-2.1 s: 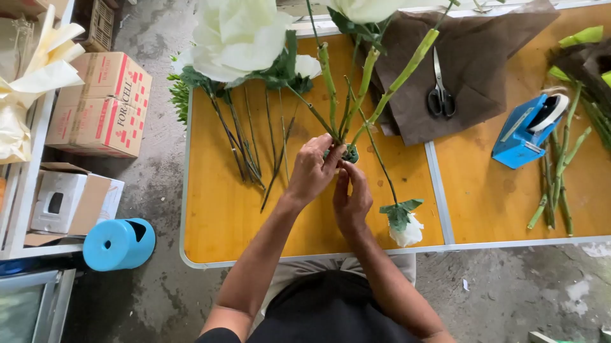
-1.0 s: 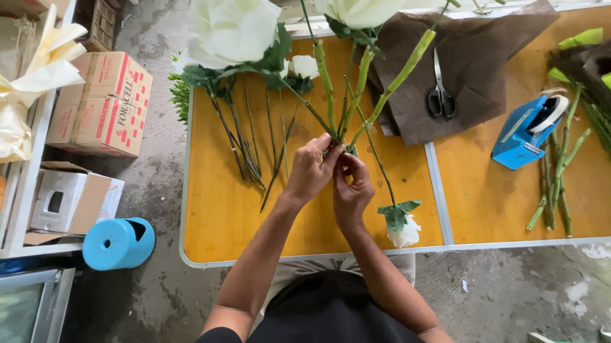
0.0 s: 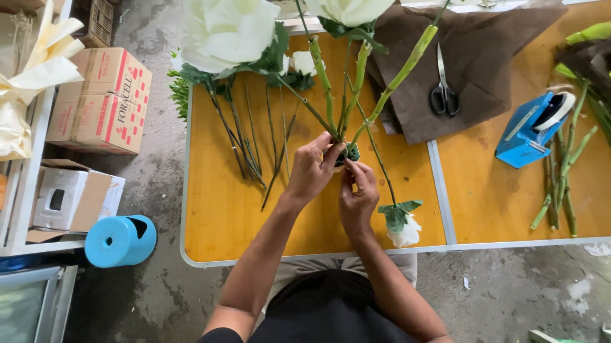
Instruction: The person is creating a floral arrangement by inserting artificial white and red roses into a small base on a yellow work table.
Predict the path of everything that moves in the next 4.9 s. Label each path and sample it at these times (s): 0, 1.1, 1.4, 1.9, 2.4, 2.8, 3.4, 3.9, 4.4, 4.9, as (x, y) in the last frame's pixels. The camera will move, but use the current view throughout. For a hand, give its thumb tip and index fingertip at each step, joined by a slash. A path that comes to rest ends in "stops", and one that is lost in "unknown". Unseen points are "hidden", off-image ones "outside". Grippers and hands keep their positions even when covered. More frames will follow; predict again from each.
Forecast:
bunch of red and white roses: (339, 71) (339, 76) (338, 72) (336, 68) (343, 70) (328, 65) (309, 60) (325, 55) (327, 54) (325, 49)
left hand: (345, 144)/(342, 146) (345, 147)/(343, 147) (346, 146)/(341, 148) (342, 145)/(340, 148) (344, 141)/(344, 143) (340, 140)/(343, 137) (335, 134)/(337, 120) (340, 137)/(343, 131) stops
right hand: (346, 169)/(347, 159) (345, 151)/(352, 142) (344, 151)/(349, 143) (345, 163)/(344, 156) (510, 342)/(488, 340) (422, 131)/(417, 130) (343, 135)/(337, 130) (347, 135)/(340, 134) (344, 137)/(340, 139) (345, 137)/(342, 141)

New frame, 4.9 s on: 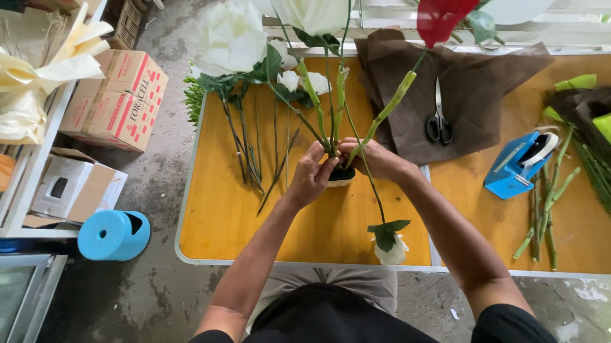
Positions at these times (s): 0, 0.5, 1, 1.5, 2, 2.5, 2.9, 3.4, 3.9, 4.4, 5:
bunch of red and white roses: (331, 78) (332, 83) (330, 83) (334, 84) (340, 85) (336, 88) (335, 88) (344, 84) stops
left hand: (338, 157)/(341, 152) (335, 159)/(336, 153) (335, 158)/(335, 156) (339, 160)/(338, 158) (340, 160)/(339, 163) stops
right hand: (342, 158)/(340, 162) (347, 157)/(342, 159) (352, 164)/(341, 156) (336, 172)/(340, 156) (337, 170)/(341, 151) (350, 157)/(347, 157) (349, 160)/(345, 160) (342, 158)/(342, 157) (338, 159)/(342, 159) (341, 162)/(346, 163) (356, 165)/(356, 150)

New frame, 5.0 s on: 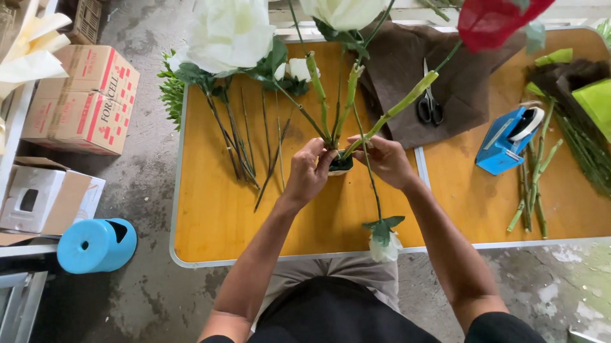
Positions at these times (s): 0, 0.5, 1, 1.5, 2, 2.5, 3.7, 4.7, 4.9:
bunch of red and white roses: (340, 74) (347, 66) (340, 43) (349, 48) (346, 52) (347, 45) (351, 37) (366, 15) (370, 10)
long-stemmed white rose: (379, 207) (394, 240) (430, 117) (455, 79) (454, 67) (437, 42) (417, 29) (421, 10) (422, 7)
left hand: (337, 149)/(335, 152) (339, 153)/(337, 153) (344, 157)/(343, 154) (346, 154)/(348, 147) (350, 154)/(352, 146) (351, 151)/(352, 145) (353, 129)/(345, 97) (395, 93)/(388, 77) (394, 90)/(388, 74)
right hand: (353, 154)/(353, 138) (373, 180)/(371, 177) (380, 134)/(368, 140) (377, 123)/(435, 94) (362, 125)/(364, 108) (364, 123)/(365, 103) (381, 107)/(389, 95) (379, 103)/(385, 92) (378, 106)/(384, 94)

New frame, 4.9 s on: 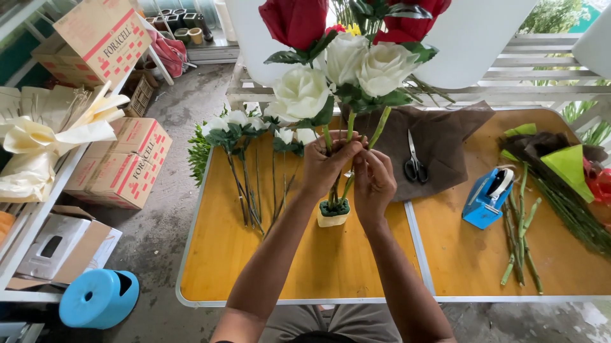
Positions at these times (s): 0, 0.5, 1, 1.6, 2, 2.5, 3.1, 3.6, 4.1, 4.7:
bunch of red and white roses: (346, 93) (346, 98) (349, 95) (335, 92) (338, 96) (335, 93) (334, 96) (308, 94) (315, 98) (310, 102)
long-stemmed white rose: (379, 91) (383, 100) (381, 95) (364, 90) (372, 92) (364, 92) (360, 97) (337, 89) (339, 95) (336, 101)
left hand: (366, 144)/(362, 134) (366, 148)/(365, 138) (365, 143)/(360, 136) (359, 142)/(351, 141) (361, 144)/(352, 141) (358, 145)/(353, 135) (362, 149)/(358, 143) (352, 145)/(348, 143) (357, 151)/(353, 148) (356, 153)/(352, 150)
right hand: (358, 157)/(361, 149) (353, 163)/(362, 153) (363, 157)/(380, 146) (362, 158)/(362, 152) (357, 159)/(359, 151) (352, 158)/(359, 150) (356, 161)/(354, 157) (389, 191)/(388, 188) (502, 193)/(507, 197) (505, 195)/(514, 194)

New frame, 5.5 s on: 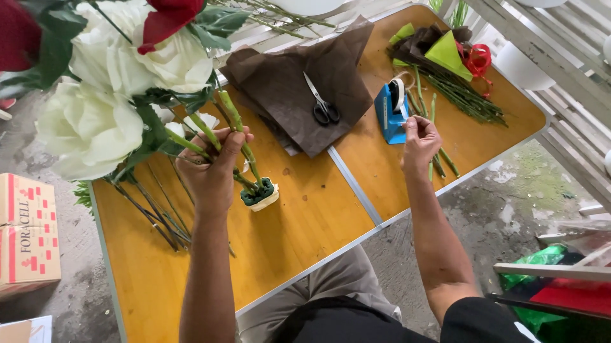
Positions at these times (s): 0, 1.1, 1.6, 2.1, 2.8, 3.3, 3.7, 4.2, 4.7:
bunch of red and white roses: (158, 95) (174, 83) (186, 83) (187, 78) (183, 78) (182, 79) (195, 80) (190, 81) (182, 81)
long-stemmed white rose: (188, 82) (221, 76) (231, 74) (233, 70) (226, 68) (227, 76) (242, 78) (241, 77) (225, 79)
left hand: (242, 133)/(236, 130) (248, 131)/(238, 128) (243, 135)/(238, 131) (241, 136)/(237, 131) (229, 130)/(235, 128) (229, 130)/(235, 132) (232, 134)/(238, 131) (243, 136)/(241, 126) (234, 132)/(231, 127)
right hand: (410, 117)/(411, 116) (355, 146)/(379, 110) (246, 138)/(236, 81) (241, 129)/(243, 72) (246, 128)/(238, 72) (243, 133)/(257, 62) (245, 134)/(252, 71) (233, 132)/(249, 130) (245, 131)/(242, 117)

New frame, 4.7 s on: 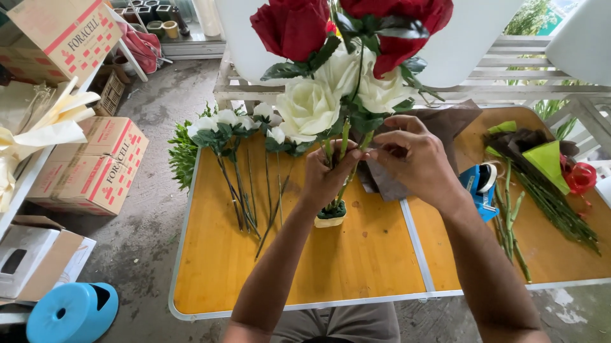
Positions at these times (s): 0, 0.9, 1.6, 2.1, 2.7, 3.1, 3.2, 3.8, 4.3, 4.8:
bunch of red and white roses: (344, 100) (345, 100) (338, 98) (333, 103) (341, 102) (338, 106) (337, 106) (345, 96) (338, 94) (337, 85)
long-stemmed white rose: (376, 110) (381, 112) (375, 102) (385, 101) (389, 102) (389, 105) (385, 106) (384, 105) (370, 99) (379, 89)
left hand: (361, 151)/(358, 147) (360, 153)/(353, 134) (357, 155)/(356, 148) (344, 158)/(343, 149) (351, 162)/(353, 154) (351, 164)/(350, 154) (353, 165)/(351, 152) (357, 159)/(357, 152) (362, 153)/(353, 143) (353, 149)/(346, 140)
right hand: (373, 153)/(375, 142) (353, 144)/(356, 136) (344, 157)/(370, 147) (370, 152)/(388, 140) (350, 175)/(359, 159) (336, 185)/(341, 171) (336, 184)/(341, 173) (351, 179)/(341, 176) (364, 163)/(365, 146) (376, 130)/(381, 124)

